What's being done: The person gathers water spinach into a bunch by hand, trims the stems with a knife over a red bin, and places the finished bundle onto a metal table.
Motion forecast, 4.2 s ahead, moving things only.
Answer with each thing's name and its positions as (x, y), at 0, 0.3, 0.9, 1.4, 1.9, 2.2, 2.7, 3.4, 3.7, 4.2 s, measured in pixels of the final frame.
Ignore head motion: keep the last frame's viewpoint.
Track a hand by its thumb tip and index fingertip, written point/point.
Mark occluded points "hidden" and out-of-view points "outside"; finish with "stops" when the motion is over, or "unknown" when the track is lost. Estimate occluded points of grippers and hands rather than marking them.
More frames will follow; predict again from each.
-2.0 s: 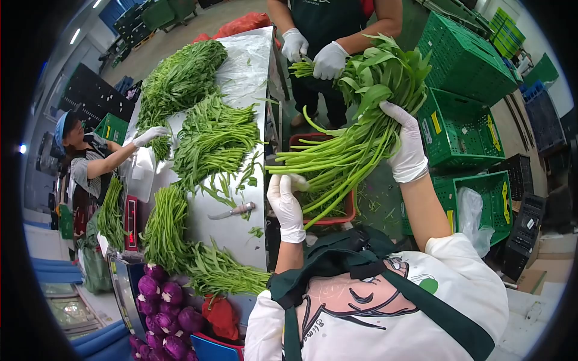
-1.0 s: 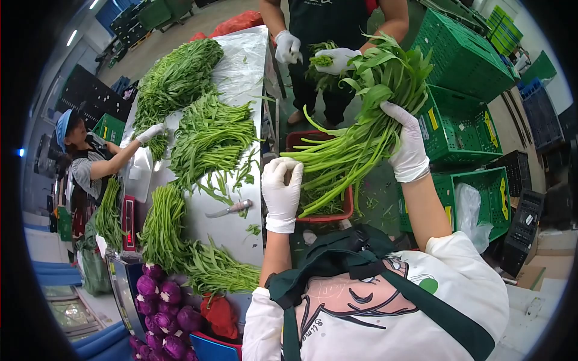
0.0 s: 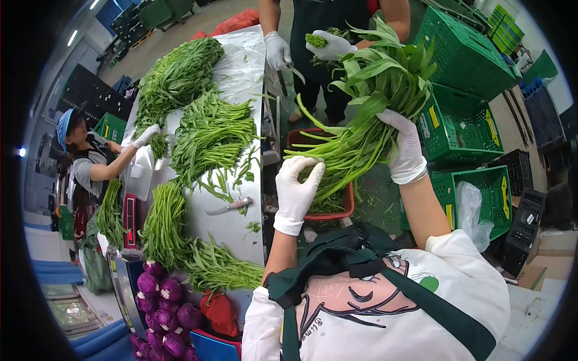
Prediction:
bunch of water spinach: (372, 126) (369, 124) (400, 119) (353, 104) (347, 121) (349, 125) (338, 169) (332, 135) (316, 142) (304, 146)
left hand: (318, 167)/(315, 164) (314, 163)/(312, 163) (281, 184)/(277, 181) (311, 120)/(344, 120) (340, 175)/(362, 167) (349, 190)/(350, 170) (338, 182)/(344, 181) (357, 167)/(354, 160) (340, 170)/(342, 164) (331, 187)/(336, 177)
right hand: (383, 113)/(375, 96) (382, 114)/(378, 95) (417, 102)/(414, 86) (355, 62)/(342, 68) (332, 84)/(331, 89) (339, 91)/(335, 95) (382, 170)/(379, 171) (380, 177)/(353, 180) (367, 172)/(347, 178) (338, 166)/(338, 162)

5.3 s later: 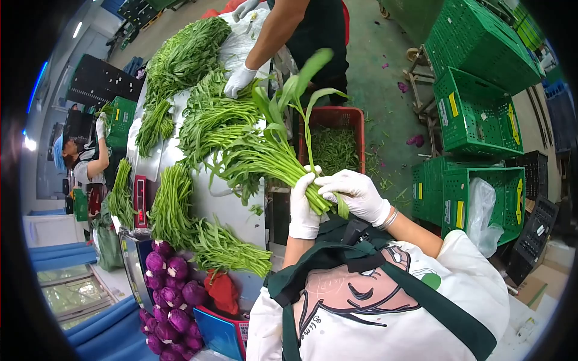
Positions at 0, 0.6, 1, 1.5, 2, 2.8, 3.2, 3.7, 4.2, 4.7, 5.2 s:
bunch of water spinach: (274, 158) (261, 170) (259, 165) (262, 164) (262, 158) (246, 164) (227, 177) (224, 182) (235, 180) (237, 172) (259, 179)
left hand: (308, 173)/(308, 165) (296, 174)/(294, 166) (315, 179)/(302, 165) (305, 182)/(298, 165) (311, 183)/(306, 167) (292, 183)/(289, 171) (268, 187)/(265, 176) (270, 195)/(269, 183) (273, 194)/(277, 184) (282, 195)/(282, 184) (284, 235)/(302, 194)
right hand: (327, 199)/(323, 189) (332, 194)/(328, 188) (287, 171)/(283, 152) (300, 173)/(295, 161) (301, 175)/(298, 166) (304, 180)/(297, 182) (312, 189)/(308, 186) (278, 195)/(269, 186) (288, 201)/(280, 197) (295, 190)/(289, 164) (279, 202)/(273, 198)

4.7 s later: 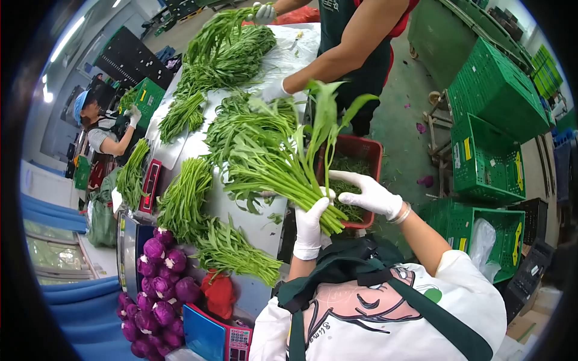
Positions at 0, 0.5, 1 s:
bunch of water spinach: (287, 171) (312, 180) (320, 178)
left hand: (327, 200)/(327, 190) (329, 235)/(344, 202) (331, 227)/(347, 205)
right hand: (338, 198)/(333, 175) (331, 202)/(320, 201) (337, 194)/(337, 184)

